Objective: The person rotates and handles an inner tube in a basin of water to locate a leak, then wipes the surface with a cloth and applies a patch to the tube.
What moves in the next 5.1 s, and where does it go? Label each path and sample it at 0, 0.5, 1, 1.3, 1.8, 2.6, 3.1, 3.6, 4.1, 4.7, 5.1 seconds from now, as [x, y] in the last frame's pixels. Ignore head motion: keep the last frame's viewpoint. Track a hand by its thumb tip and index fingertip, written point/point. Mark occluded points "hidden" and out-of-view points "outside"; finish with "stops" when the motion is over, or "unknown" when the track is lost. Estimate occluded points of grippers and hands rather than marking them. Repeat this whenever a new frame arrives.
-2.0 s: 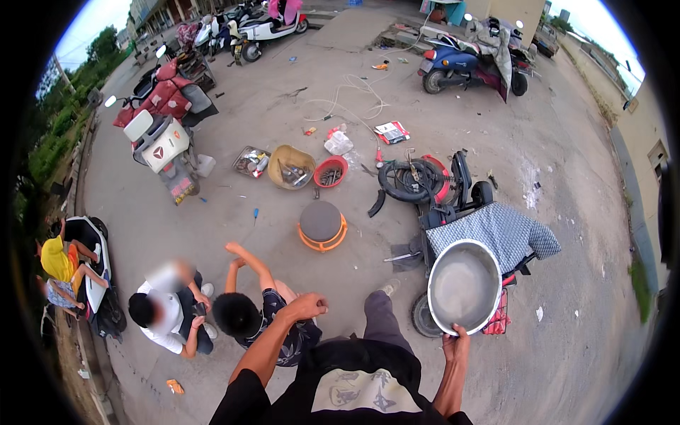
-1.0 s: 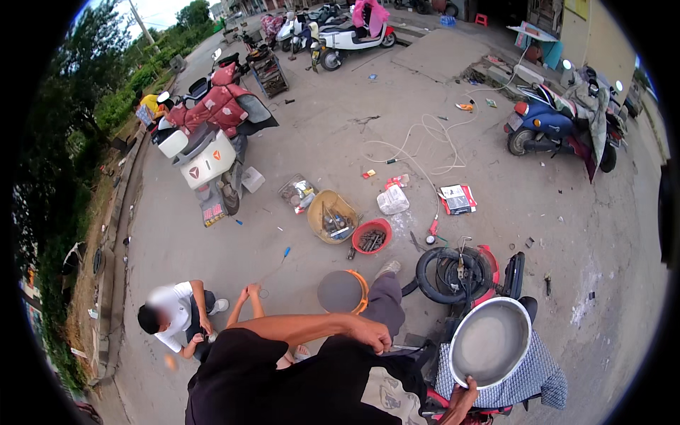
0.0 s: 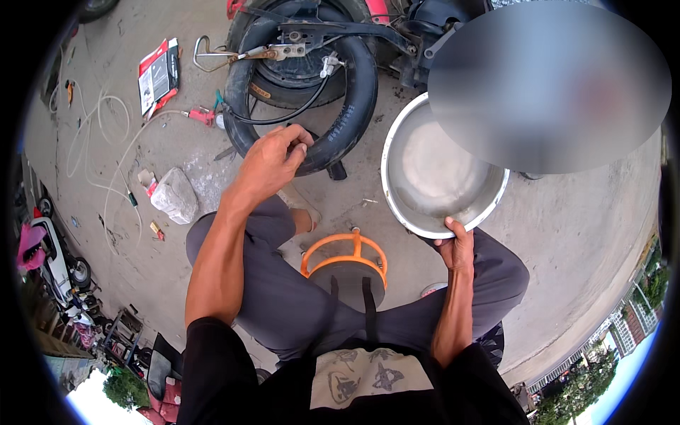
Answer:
round metal basin: [441, 170] [402, 186] [350, 175] [330, 162] [326, 155] [323, 160] stops
black rubber inner tube: [319, 157] [319, 157] [319, 157] [319, 157] [319, 157] [313, 170] [308, 168] [314, 163] [314, 148] [316, 144] [317, 141]
left hand: [301, 152]/[301, 145] [279, 167]/[274, 153] [245, 182]/[240, 170] [220, 179]/[215, 174] [246, 153]/[240, 147] [224, 147]/[209, 133] [271, 110]/[258, 106] [296, 130]/[276, 119] [300, 139]/[277, 121] stops
right hand: [449, 217]/[447, 208] [417, 215]/[419, 208] [379, 195]/[380, 192] [361, 179]/[361, 176] [356, 166]/[356, 164] [359, 111]/[385, 81] [352, 117]/[387, 86] [347, 132]/[371, 103] [346, 134]/[369, 114] [345, 137]/[355, 125] [346, 133]/[360, 125]

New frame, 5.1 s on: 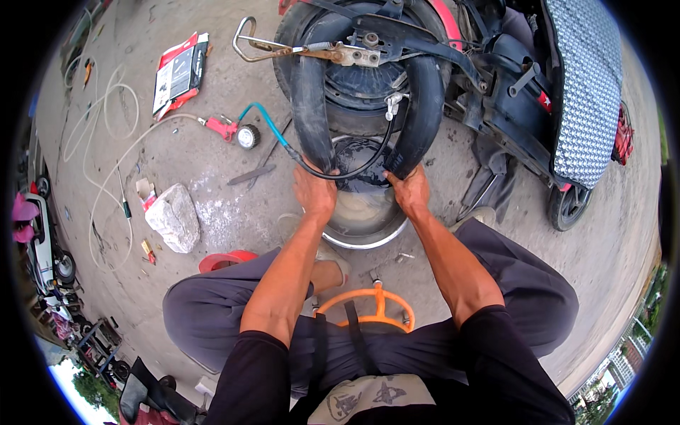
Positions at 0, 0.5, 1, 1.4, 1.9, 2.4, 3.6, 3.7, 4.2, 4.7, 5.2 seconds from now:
round metal basin: [359, 202] [359, 202] [359, 202] [359, 202] [359, 202] [359, 202] [359, 202] [359, 202] [359, 202] [356, 189] [368, 179]
black rubber inner tube: [360, 180] [360, 179] [361, 179] [361, 179] [361, 179] [360, 179] [362, 207] [362, 215] [354, 204] [362, 205] [367, 208]
left hand: [334, 175]/[307, 155] [334, 174]/[305, 156] [334, 173]/[305, 156] [331, 173]/[310, 157] [332, 172]/[308, 156] [333, 173]/[305, 155] [324, 175]/[299, 153] [324, 174]/[305, 152] [317, 173]/[284, 158] [385, 211]/[376, 177] [383, 217]/[377, 185]
right hand: [386, 173]/[401, 165] [386, 173]/[403, 165] [387, 172]/[404, 166] [386, 173]/[404, 165] [386, 173]/[404, 163] [385, 172]/[404, 164] [387, 178]/[414, 162] [396, 170]/[417, 153] [418, 156]/[427, 150] [400, 190]/[401, 182] [415, 176]/[416, 169]

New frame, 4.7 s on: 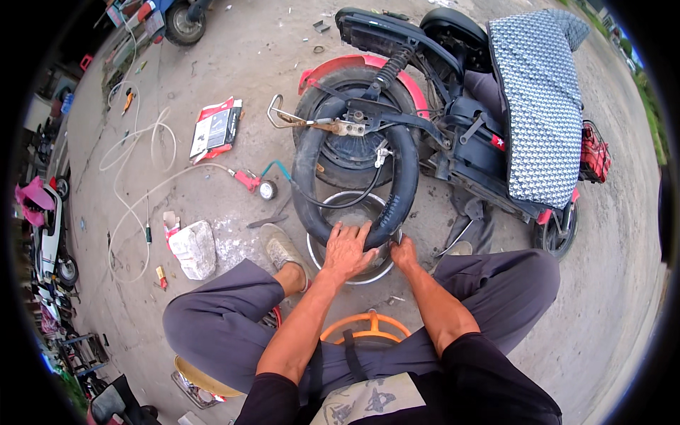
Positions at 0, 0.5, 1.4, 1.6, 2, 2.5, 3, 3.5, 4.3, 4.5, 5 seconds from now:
round metal basin: [354, 238] [365, 231] [370, 233] stops
black rubber inner tube: [353, 236] [356, 238] [361, 243] [361, 249] [366, 239] [368, 235] [372, 229] stops
left hand: [375, 250]/[367, 222] [373, 253]/[368, 227] [370, 259]/[365, 238] [359, 269]/[356, 248] [355, 259]/[356, 237] [349, 252]/[357, 231] [355, 244]/[374, 218] [354, 241]/[371, 218] [353, 234]/[369, 215] [353, 239]/[354, 221] [353, 241]/[354, 225]
right hand: [392, 242]/[394, 236] [405, 229]/[406, 224] [392, 169]/[414, 160] [386, 191]/[407, 180] [380, 207]/[406, 182] [382, 210]/[399, 186] [382, 213]/[391, 198] stops

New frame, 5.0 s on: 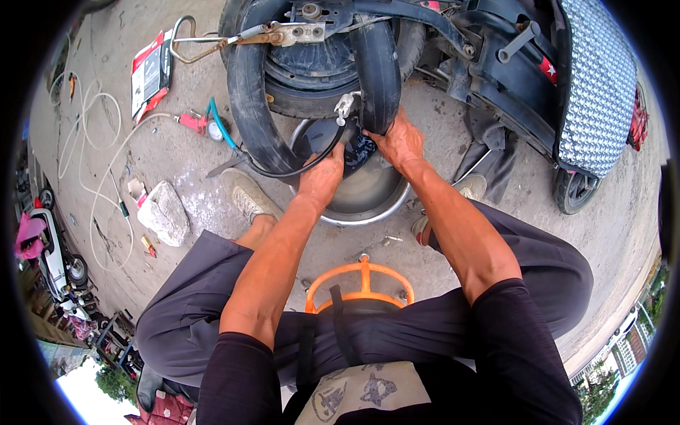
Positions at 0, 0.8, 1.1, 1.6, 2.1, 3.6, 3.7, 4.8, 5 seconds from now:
black rubber inner tube: [357, 151] [357, 151] [357, 151] [357, 150] [357, 150] [371, 188] [371, 187] [369, 191] [366, 184]
left hand: [335, 172]/[333, 153] [335, 170]/[335, 155] [335, 170]/[334, 156] [335, 169]/[335, 156] [335, 171]/[335, 155] [323, 176]/[300, 160] [308, 166]/[283, 151] [300, 110]/[269, 108] [310, 132]/[280, 120]

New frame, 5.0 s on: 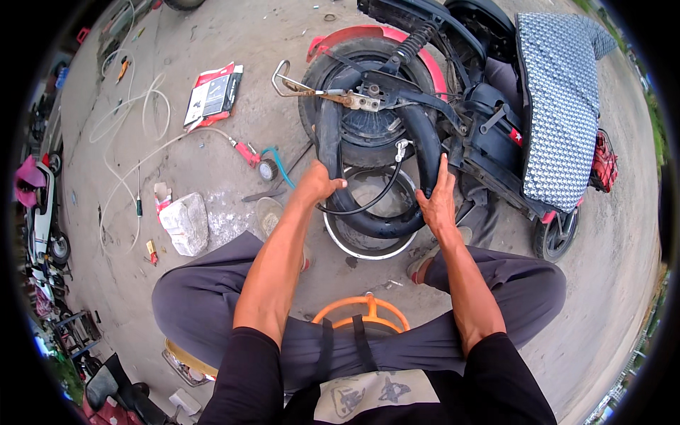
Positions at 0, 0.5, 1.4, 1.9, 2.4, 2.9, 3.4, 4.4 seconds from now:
black rubber inner tube: [382, 226] [378, 215] stops
left hand: [343, 182]/[320, 169] [347, 196]/[330, 191] [349, 195]/[326, 183] stops
right hand: [421, 191]/[448, 155] [383, 226]/[371, 210] [368, 233]/[368, 223] [366, 238]/[364, 224] [362, 240]/[363, 233] [363, 239]/[364, 230] [364, 239]/[363, 212] [367, 239]/[366, 210]

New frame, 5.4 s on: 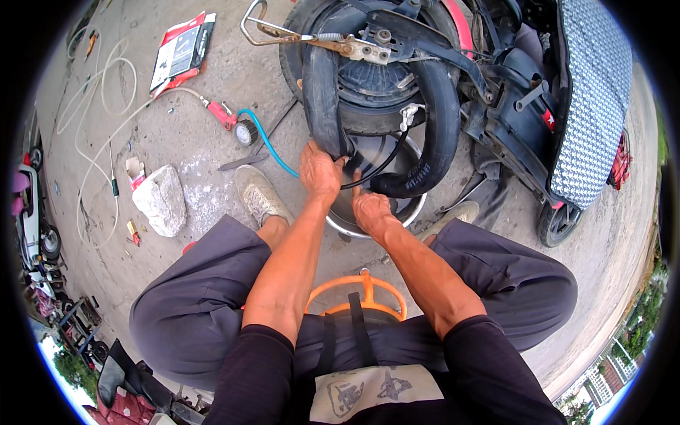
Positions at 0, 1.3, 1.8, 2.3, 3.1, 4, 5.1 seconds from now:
black rubber inner tube: [373, 180] [375, 197] [373, 200] [371, 200] [374, 200] [372, 196] [374, 171]
red tire inflator with gauge and hose: [235, 123] [235, 123] [242, 128] [243, 126] [249, 127] [250, 130] [231, 114]
left hand: [344, 161]/[316, 144] [339, 146]/[310, 114] [401, 112]/[388, 89] [398, 113]/[391, 96] [408, 110]/[400, 99] [404, 125]/[408, 118] [313, 73]/[299, 68]
right hand: [364, 207]/[361, 173] [425, 156]/[450, 131] [417, 143]/[459, 118] [416, 139]/[452, 111] [415, 133]/[445, 112] [418, 127]/[438, 113] [454, 101]/[458, 106]

